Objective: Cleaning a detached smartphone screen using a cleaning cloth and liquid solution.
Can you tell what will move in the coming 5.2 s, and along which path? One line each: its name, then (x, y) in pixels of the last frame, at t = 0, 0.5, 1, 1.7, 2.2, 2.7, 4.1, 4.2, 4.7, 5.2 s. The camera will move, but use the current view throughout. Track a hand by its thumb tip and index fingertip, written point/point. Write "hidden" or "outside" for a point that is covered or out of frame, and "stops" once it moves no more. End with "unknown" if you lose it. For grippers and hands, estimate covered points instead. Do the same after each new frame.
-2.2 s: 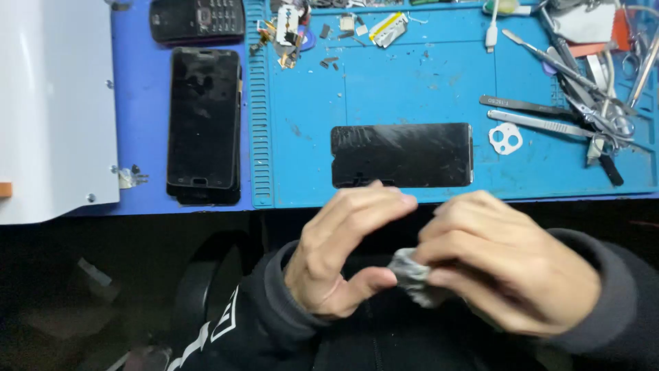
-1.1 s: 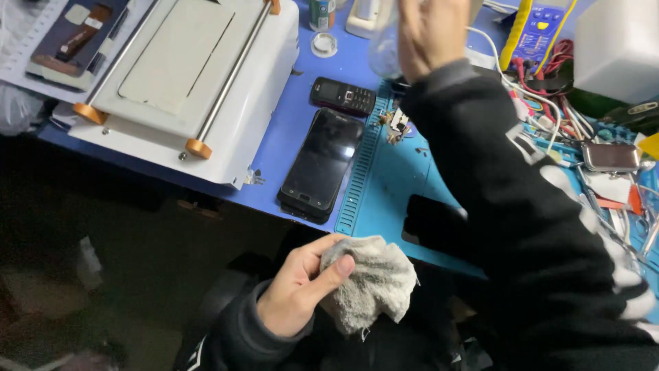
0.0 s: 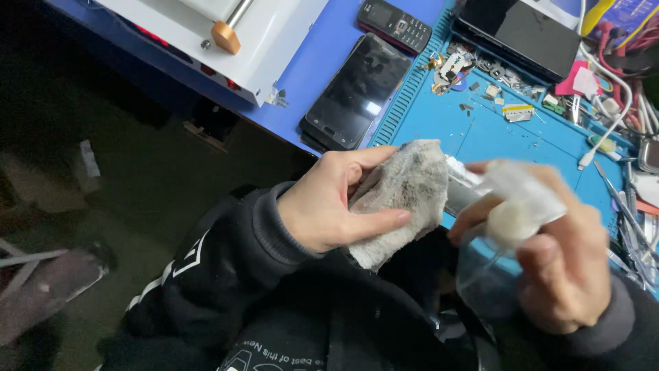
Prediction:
grey-white cleaning cloth: (402, 201) (386, 212) (387, 209) (475, 271) (503, 259) (506, 261) (508, 204) (508, 210) (493, 198) (477, 190)
clear plastic pump bottle: (499, 253) outside outside outside hidden hidden hidden hidden hidden hidden
detached black smartphone screen: (461, 191) (461, 191) (461, 191) (461, 191) (461, 191) (461, 191) (461, 191) (461, 191) (461, 191) (479, 176)
left hand: (405, 221)/(427, 167) (393, 205)/(410, 166) (395, 208)/(411, 171) (488, 267)/(500, 251) (520, 241)/(509, 232) (517, 240)/(507, 224) (478, 239)/(494, 227) (478, 239)/(493, 228) (478, 242)/(488, 229) (475, 241)/(485, 231)
right hand: (540, 225)/(483, 195) outside unknown

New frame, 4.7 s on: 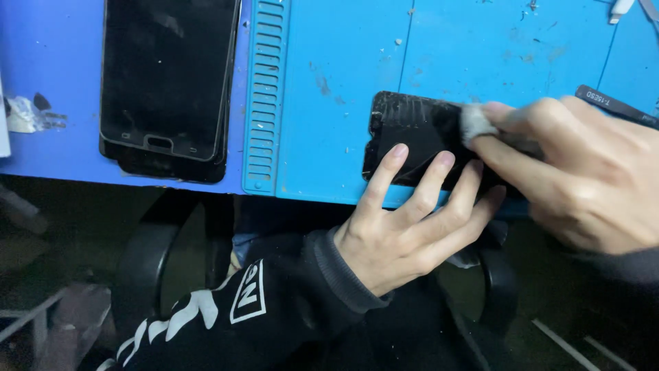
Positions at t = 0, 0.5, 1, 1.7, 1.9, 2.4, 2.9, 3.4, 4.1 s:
grey-white cleaning cloth: (480, 126) (449, 121) (456, 119) (461, 126) (439, 114) (483, 128) (455, 118) (482, 122) (475, 122)
right hand: (530, 185)/(477, 137) (498, 167)/(454, 126) (518, 153)/(458, 124) (517, 165)/(454, 123) (493, 153)/(444, 117) (531, 162)/(472, 127) (524, 161)/(463, 121) (533, 155)/(483, 125) (517, 169)/(464, 124)

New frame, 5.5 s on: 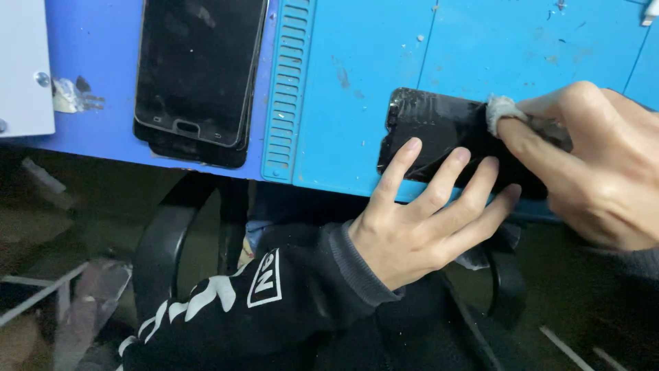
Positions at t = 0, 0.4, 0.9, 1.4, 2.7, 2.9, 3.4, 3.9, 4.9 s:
grey-white cleaning cloth: (507, 114) (458, 103) (478, 108) (455, 111) (474, 89) (490, 84) (483, 99) (493, 87) (471, 87)
detached black smartphone screen: (467, 143) (466, 142) (471, 142) (464, 144) (506, 141) (512, 144) (501, 152) (504, 139) (491, 142)
left hand: (476, 219)/(499, 191) (473, 221)/(493, 194) (479, 221)/(502, 188) (477, 224)/(500, 187) (500, 221)/(506, 201) (501, 217)/(504, 201) (496, 223)/(504, 202) (497, 215)/(509, 190) (494, 218)/(502, 192)
right hand: (540, 157)/(494, 114) (505, 146)/(468, 111) (510, 178)/(461, 107) (487, 159)/(452, 108) (505, 133)/(479, 95) (531, 135)/(497, 96) (503, 144)/(483, 113) (515, 138)/(479, 107) (492, 130)/(476, 99)

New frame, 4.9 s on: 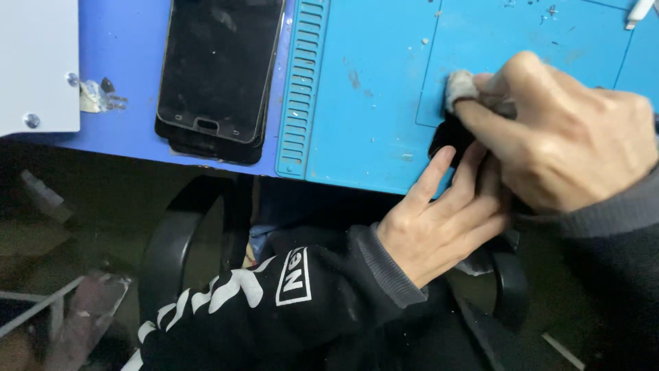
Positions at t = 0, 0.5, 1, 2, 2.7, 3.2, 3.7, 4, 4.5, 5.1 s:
grey-white cleaning cloth: (465, 91) (469, 96) (455, 101) (479, 100) (486, 97) (465, 126) (569, 109) (605, 162) (541, 137) (486, 88)
detached black smartphone screen: (486, 142) (484, 147) (478, 149) (491, 147) (507, 144) (508, 164) (537, 163) (546, 155) (550, 138) (527, 130)
left hand: (491, 214)/(498, 189) (489, 216)/(493, 191) (488, 221)/(495, 196) (495, 217)/(499, 194) (482, 222)/(505, 188) (480, 230)/(510, 200) (475, 227)/(509, 201) (470, 219)/(511, 196) (447, 176)/(480, 133) (449, 169)/(476, 127)
right hand: (486, 130)/(470, 102) (495, 127)/(474, 95) (488, 133)/(466, 98) (508, 137)/(484, 101) (511, 151)/(480, 124) (502, 162)/(483, 134) (575, 138)/(553, 112) (601, 178)/(596, 165) (584, 172)/(542, 133) (521, 135)/(498, 104)

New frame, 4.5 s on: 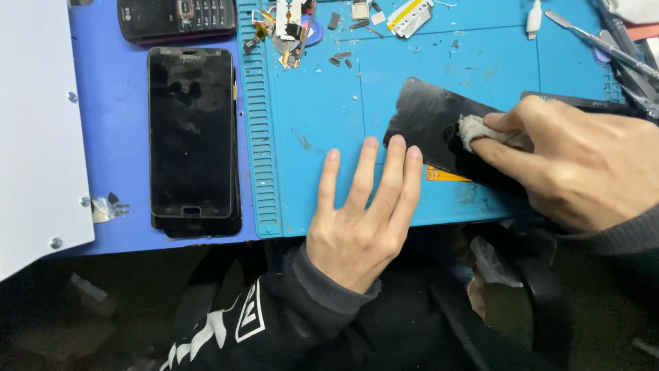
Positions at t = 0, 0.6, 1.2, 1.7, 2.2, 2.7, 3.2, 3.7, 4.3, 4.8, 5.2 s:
grey-white cleaning cloth: (482, 132) (418, 102) (456, 122) (458, 124) (454, 114) (443, 108) (442, 108) (437, 114) (435, 97) (449, 112) (435, 128)
detached black smartphone screen: (472, 139) (454, 135) (462, 126) (460, 128) (461, 125) (459, 127) (455, 126) (455, 126) (456, 127) (462, 130) (470, 130)
left hand: (397, 190)/(411, 148) (397, 183)/(410, 142) (399, 179)/(411, 142) (401, 179)/(411, 144) (401, 177)/(410, 141) (401, 179)/(411, 142) (399, 180)/(410, 142) (397, 180)/(408, 142) (398, 179)/(410, 141) stops
right hand: (530, 155)/(480, 129) (458, 137)/(432, 114) (489, 149)/(445, 119) (490, 154)/(446, 119) (483, 151)/(446, 118) (472, 152)/(442, 118) (463, 142)/(442, 110) (451, 136)/(436, 111) (456, 138)/(436, 107) (461, 148)/(439, 120) (456, 146)/(436, 119)

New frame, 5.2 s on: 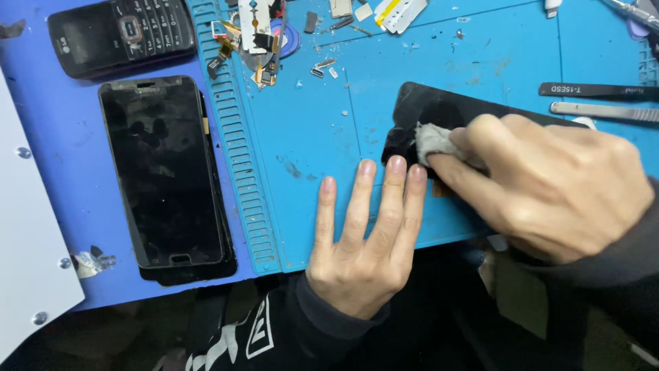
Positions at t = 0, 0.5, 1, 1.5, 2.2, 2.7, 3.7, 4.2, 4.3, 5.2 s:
grey-white cleaning cloth: (438, 142) (423, 142) (413, 141) (411, 139) (396, 161) (403, 158) (430, 161) (432, 167) (406, 158) (416, 153)
detached black smartphone screen: (479, 145) (478, 146) (475, 147) (476, 147) (478, 144) (482, 146) (478, 146) (475, 149) (466, 149) (468, 146)
left hand: (403, 206)/(414, 166) (402, 209)/(410, 169) (402, 209)/(409, 175) (411, 216)/(419, 187) (405, 214)/(411, 195) (404, 217)/(408, 201) (403, 216)/(406, 200) (401, 215)/(399, 204) (400, 214)/(399, 199) (400, 211)/(401, 193)
right hand: (463, 162)/(438, 131) (455, 156)/(431, 131) (450, 162)/(415, 141) (449, 169)/(413, 146) (435, 175)/(404, 155) (450, 190)/(408, 166) (485, 187)/(417, 164) (468, 183)/(413, 165) (464, 182)/(408, 165) (470, 178)/(411, 157)

